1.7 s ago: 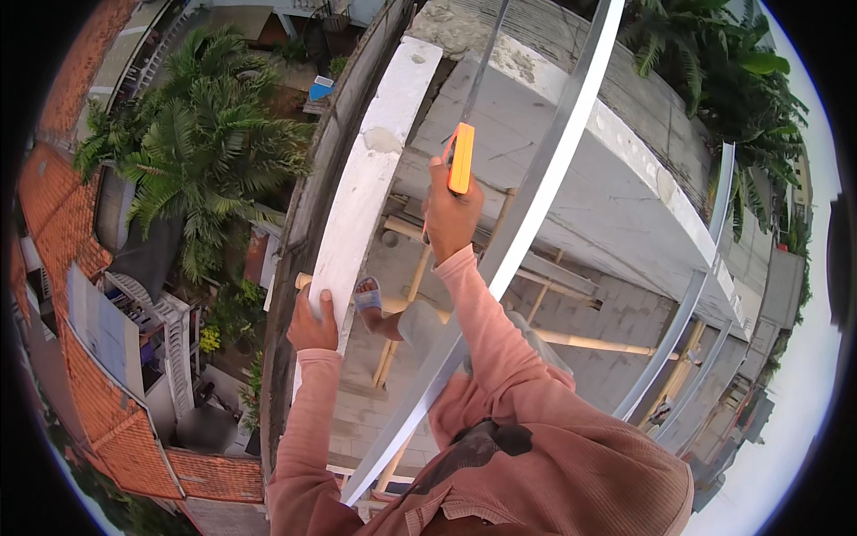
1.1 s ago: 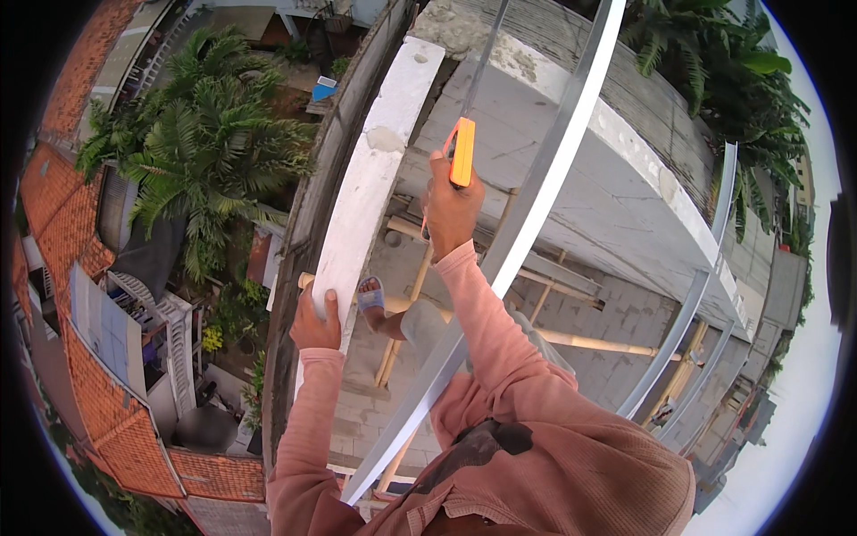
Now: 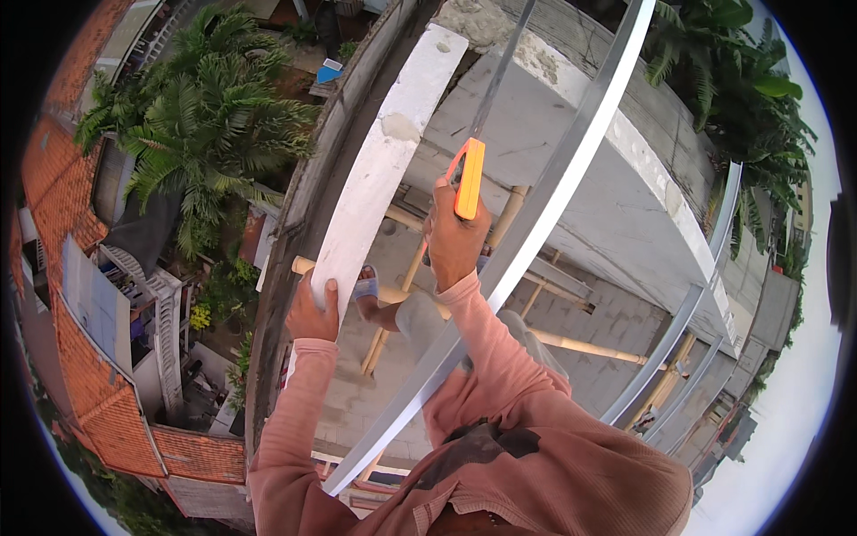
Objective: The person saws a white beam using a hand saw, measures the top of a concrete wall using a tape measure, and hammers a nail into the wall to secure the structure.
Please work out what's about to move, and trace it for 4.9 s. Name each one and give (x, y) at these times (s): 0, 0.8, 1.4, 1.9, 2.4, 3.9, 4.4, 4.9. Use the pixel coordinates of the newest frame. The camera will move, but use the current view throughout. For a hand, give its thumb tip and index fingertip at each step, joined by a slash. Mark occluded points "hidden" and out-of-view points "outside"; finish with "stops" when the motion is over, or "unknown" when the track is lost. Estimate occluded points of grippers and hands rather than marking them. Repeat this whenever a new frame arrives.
hand saw with orange handle: (475, 142) (500, 117) (477, 127) (469, 134) (473, 130) (479, 99) (459, 146) (460, 141)
left hand: (331, 282)/(311, 270) (331, 283)/(311, 269) (331, 283)/(311, 270) (330, 285)/(311, 273) (332, 283)/(312, 274) (483, 128)/(464, 138) (467, 184)/(450, 195) (474, 176)/(456, 184)
right hand: (440, 179)/(443, 200) (470, 150)/(473, 171) (444, 161)/(448, 178) (440, 163)/(441, 182) (445, 153)/(443, 167) (661, 154)/(662, 151) (628, 132)/(636, 132) (631, 131)/(640, 131)

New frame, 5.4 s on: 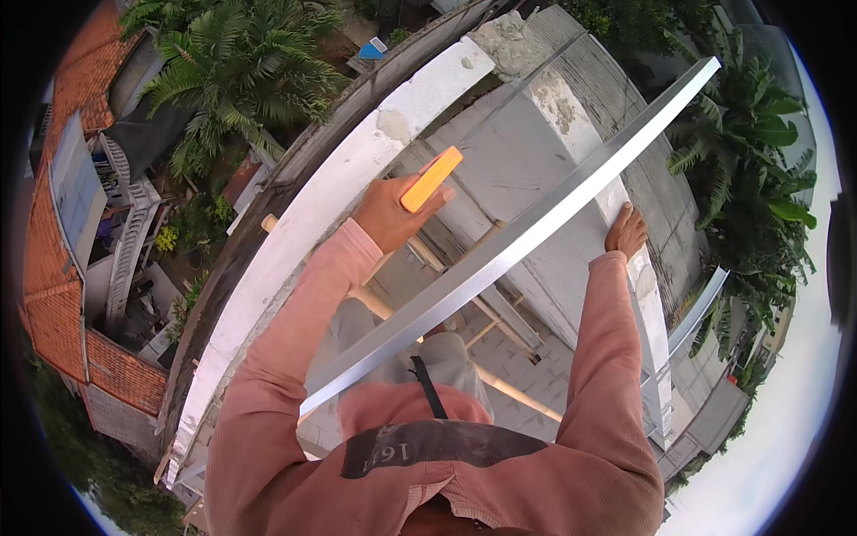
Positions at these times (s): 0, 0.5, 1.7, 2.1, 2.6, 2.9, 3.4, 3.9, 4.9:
hand saw with orange handle: (454, 154) (442, 150) (474, 107) (438, 156) (428, 161) (467, 133) (466, 126) (464, 114) (463, 118)
left hand: (448, 193)/(433, 194) (439, 189)/(420, 191) (483, 135)/(452, 144) (436, 188)/(418, 189) (434, 192)/(416, 186) (459, 173)/(431, 176) (466, 164)/(444, 171) (462, 148)/(437, 155) (460, 153)/(436, 163)

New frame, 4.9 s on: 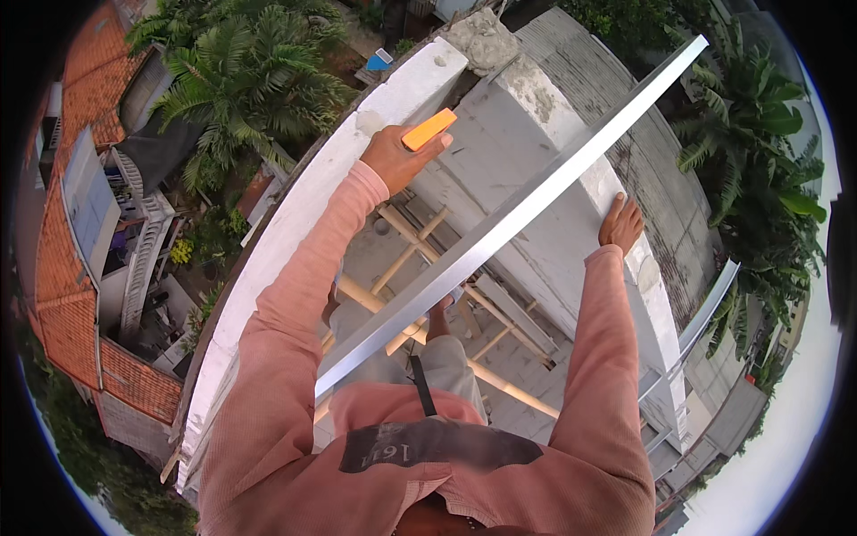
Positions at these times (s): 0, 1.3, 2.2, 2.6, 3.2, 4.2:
hand saw with orange handle: (446, 117) (441, 145) (345, 241) (410, 181) (429, 154) (401, 172)
left hand: (443, 149)/(424, 161) (427, 182)/(416, 187) (333, 285)/(321, 284) (405, 215)/(391, 224) (422, 188)/(395, 205) (385, 208)/(373, 222)

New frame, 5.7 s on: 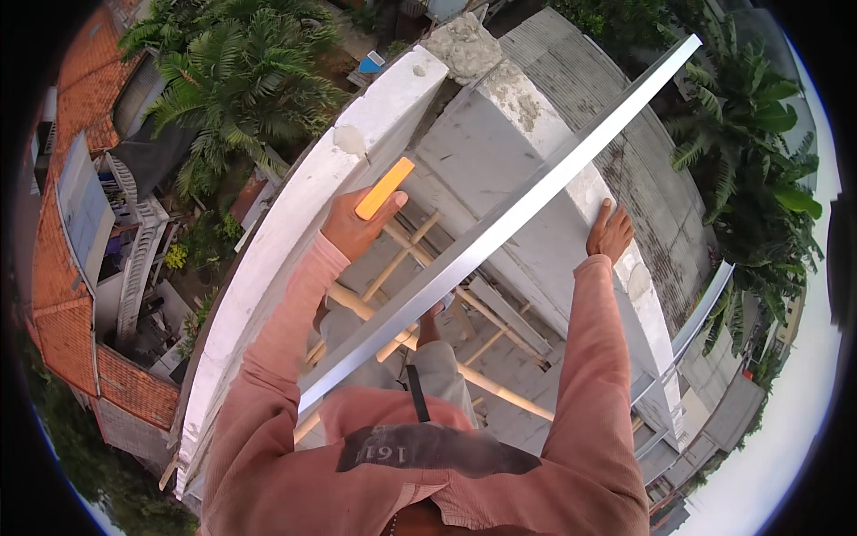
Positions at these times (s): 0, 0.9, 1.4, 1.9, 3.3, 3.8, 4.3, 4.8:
hand saw with orange handle: (406, 163) (339, 244) (371, 201) (405, 158) (358, 214) (359, 226) (383, 202) (404, 171)
left hand: (397, 203)/(383, 212) (334, 279)/(330, 271) (360, 244)/(353, 243) (395, 200)/(380, 213) (357, 248)/(347, 252) (360, 255)/(352, 260) (375, 242)/(368, 244) (391, 213)/(381, 220)

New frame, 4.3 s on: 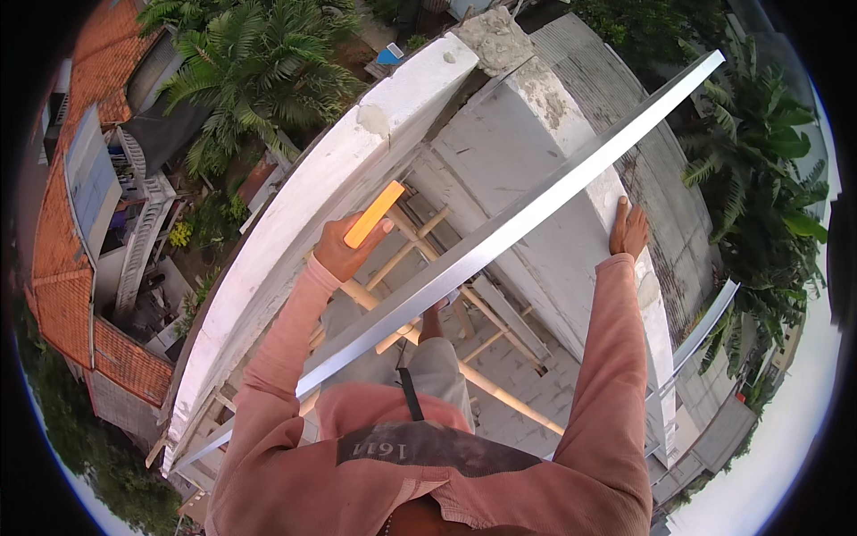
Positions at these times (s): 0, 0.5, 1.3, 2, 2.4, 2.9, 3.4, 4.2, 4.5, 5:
hand saw with orange handle: (396, 188) (420, 157) (402, 169) (419, 146) (337, 229) (348, 233) (330, 264) (400, 178) (438, 127) (441, 126)
left hand: (386, 228)/(378, 230) (403, 199)/(393, 206) (396, 207)/(382, 217) (410, 179)/(396, 190) (326, 271)/(319, 276) (338, 279)/(327, 280) (323, 305)/(315, 303) (389, 225)/(374, 227) (435, 155)/(414, 166) (439, 158)/(420, 161)

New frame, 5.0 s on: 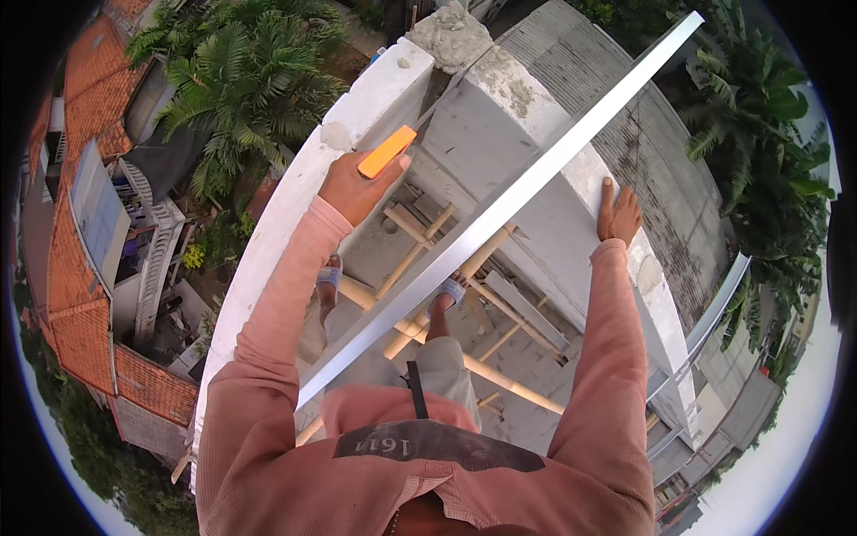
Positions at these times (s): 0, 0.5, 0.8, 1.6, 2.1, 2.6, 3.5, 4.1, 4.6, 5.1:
hand saw with orange handle: (407, 133) (382, 161) (412, 136) (373, 176) (346, 223) (336, 237) (422, 113) (412, 121) (415, 123) (403, 143)
left hand: (407, 165)/(393, 169) (378, 199)/(367, 204) (412, 169)/(400, 178) (365, 215)/(353, 227) (336, 267)/(339, 262) (338, 268)/(336, 274) (417, 135)/(399, 138) (409, 146)/(396, 157) (415, 151)/(399, 160) (397, 176)/(389, 176)

